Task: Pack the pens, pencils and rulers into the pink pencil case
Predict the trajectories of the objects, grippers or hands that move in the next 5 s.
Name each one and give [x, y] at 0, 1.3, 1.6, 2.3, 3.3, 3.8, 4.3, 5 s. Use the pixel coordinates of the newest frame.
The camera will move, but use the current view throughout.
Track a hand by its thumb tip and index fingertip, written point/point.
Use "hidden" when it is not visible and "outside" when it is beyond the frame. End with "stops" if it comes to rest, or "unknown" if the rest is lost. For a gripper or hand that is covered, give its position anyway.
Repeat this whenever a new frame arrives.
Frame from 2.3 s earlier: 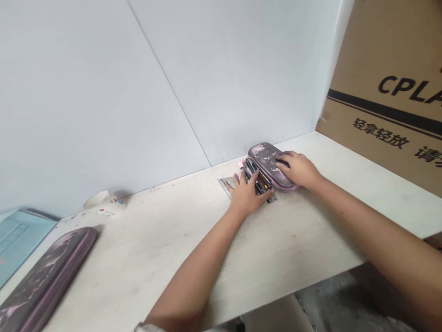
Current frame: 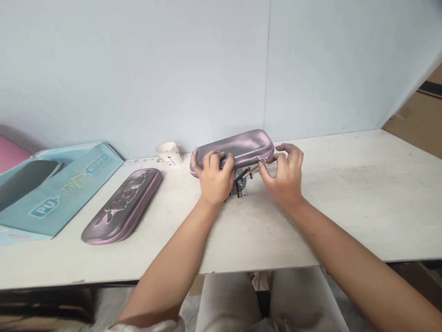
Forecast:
pink zippered pencil case: [233, 151] [248, 153] [264, 141] [226, 135] [238, 147] [248, 156] [319, 161] [323, 161]
left hand: [233, 166]/[234, 157] [229, 163]/[230, 147] [239, 161]/[230, 143] [231, 153]/[226, 150] [234, 152]/[229, 151] [233, 150]/[239, 152] [288, 146]/[283, 146] [316, 176]/[308, 163]
right hand: [264, 163]/[268, 163] [288, 151]/[286, 152] unknown

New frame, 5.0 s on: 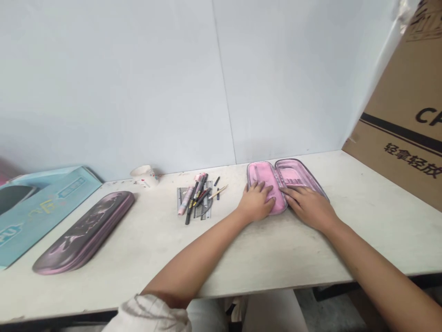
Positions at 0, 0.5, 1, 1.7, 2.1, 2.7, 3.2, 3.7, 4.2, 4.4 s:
thick pale pink tube: [186, 200] [189, 201] [193, 202] [208, 222] [203, 227] [187, 212] [173, 207] [180, 196] [200, 203] [200, 203]
dark pencil: hidden hidden hidden [195, 202] [195, 202] [200, 202] [204, 203] [207, 192] [211, 192] [209, 194]
left hand: [276, 200]/[273, 187] [192, 193]/[186, 191] [193, 198]/[198, 214] [204, 206]/[210, 223] [205, 207]/[211, 223] [181, 191]/[197, 197] [159, 189]/[169, 193] [182, 193]/[185, 191] [201, 206]/[207, 199] [201, 206]/[207, 197]
right hand: [288, 198]/[281, 189] [286, 195]/[285, 187] [198, 196]/[201, 183] [206, 199]/[205, 208] [203, 206]/[204, 203] [219, 200]/[221, 197] [205, 212]/[203, 211] [205, 196]/[206, 189] [212, 192]/[219, 188] [210, 194]/[216, 190]

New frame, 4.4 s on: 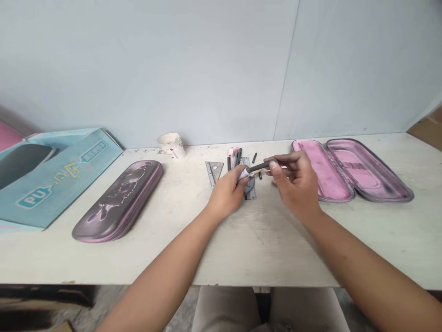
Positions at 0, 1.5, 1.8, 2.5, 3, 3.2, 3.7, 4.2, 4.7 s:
thick pale pink tube: [244, 175] [257, 174] [255, 176] [240, 174] [227, 173] [226, 177] [224, 179] [248, 174] [264, 181]
left hand: [247, 179]/[251, 170] [263, 183]/[266, 179] unknown
right hand: [274, 165]/[278, 161] [265, 169]/[266, 164] [263, 171]/[266, 168] [274, 165]/[253, 166] [266, 168]/[249, 183] [260, 171]/[245, 187] [259, 173]/[244, 191] [263, 170]/[258, 166] [269, 168]/[261, 161]

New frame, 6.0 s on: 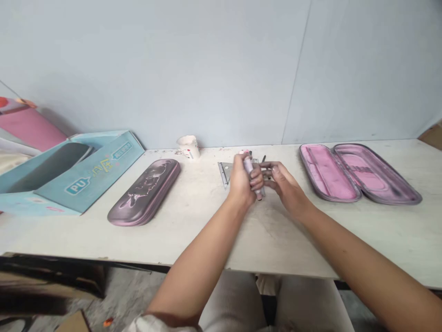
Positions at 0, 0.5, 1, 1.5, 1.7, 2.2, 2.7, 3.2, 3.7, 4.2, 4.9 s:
thick pale pink tube: [253, 176] [238, 175] [255, 166] [383, 154] [386, 164] [381, 171] [375, 178] stops
short thick black stick: [240, 185] [240, 185] [240, 185] [240, 185] [240, 185] [240, 185] [235, 190] [317, 158] [365, 169] [367, 174] [369, 181]
left hand: [247, 155]/[252, 165] [225, 154]/[232, 164] [248, 146]/[255, 155] [389, 139]/[379, 148] [374, 174]/[360, 166] [312, 176]/[304, 169] [233, 200]/[227, 201] [313, 173]/[312, 187] [370, 184]/[361, 174] [314, 175]/[309, 165] [248, 185]/[251, 179]
right hand: [275, 170]/[261, 170] [269, 171]/[254, 184] [267, 179]/[270, 179] [383, 165]/[389, 164] [389, 169]/[400, 166] [365, 180]/[366, 178] [260, 189]/[261, 186] [318, 169]/[313, 176] [371, 173]/[376, 171] [344, 173]/[344, 172] [249, 168]/[254, 167]

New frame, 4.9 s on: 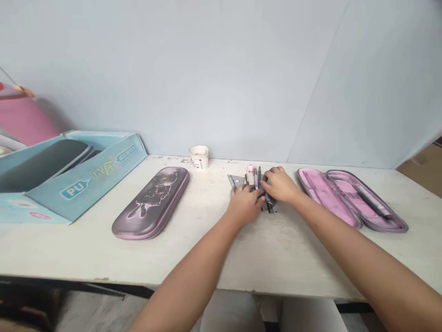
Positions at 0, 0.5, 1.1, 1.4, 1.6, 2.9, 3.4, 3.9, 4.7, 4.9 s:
slim pink pen: hidden [251, 170] [259, 175] [300, 176] [262, 184] [268, 184] [290, 187] hidden hidden hidden
black pen: hidden hidden hidden hidden hidden hidden hidden [284, 189] [277, 185] [274, 190]
left hand: [263, 198]/[264, 192] [264, 196]/[266, 197] [266, 182]/[268, 188] [281, 189]/[282, 195] [268, 176]/[265, 175] [266, 182]/[259, 183] [266, 182]/[256, 187] [271, 188]/[263, 185] [269, 194]/[270, 190] [269, 196]/[271, 192]
right hand: [263, 181]/[265, 181] [254, 176]/[259, 176] [273, 189]/[274, 180] [299, 175]/[298, 174] [280, 187]/[277, 192] [288, 183]/[285, 182] [293, 191]/[294, 190] [288, 192]/[288, 190] [291, 186]/[287, 186] [290, 188]/[285, 188]

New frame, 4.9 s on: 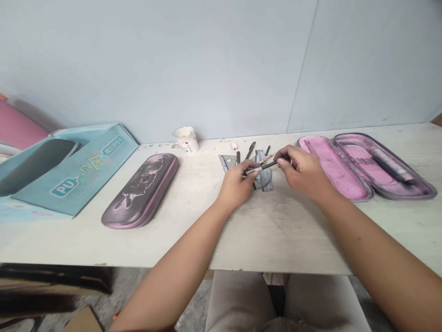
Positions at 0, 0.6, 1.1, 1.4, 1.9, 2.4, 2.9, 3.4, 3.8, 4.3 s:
slim pink pen: hidden [290, 162] [284, 160] [292, 144] [268, 171] [266, 163] [265, 163] [267, 162] [265, 163] [268, 167]
black pen: [262, 167] [263, 166] [255, 157] [257, 159] hidden hidden hidden hidden hidden hidden
left hand: [258, 174]/[260, 170] [261, 176]/[264, 173] [255, 168]/[255, 164] [254, 170]/[255, 164] [253, 175]/[255, 170] [251, 171]/[252, 167] [250, 170]/[253, 167] [250, 169]/[252, 166] [250, 170]/[253, 167] [253, 168]/[257, 165]
right hand: [279, 163]/[274, 164] [260, 172]/[264, 155] [291, 163]/[289, 157] [313, 135]/[308, 139] [281, 152]/[286, 166] [280, 154]/[279, 164] [278, 157]/[274, 161] [276, 158]/[273, 158] [276, 158]/[274, 163] [274, 157]/[281, 175]

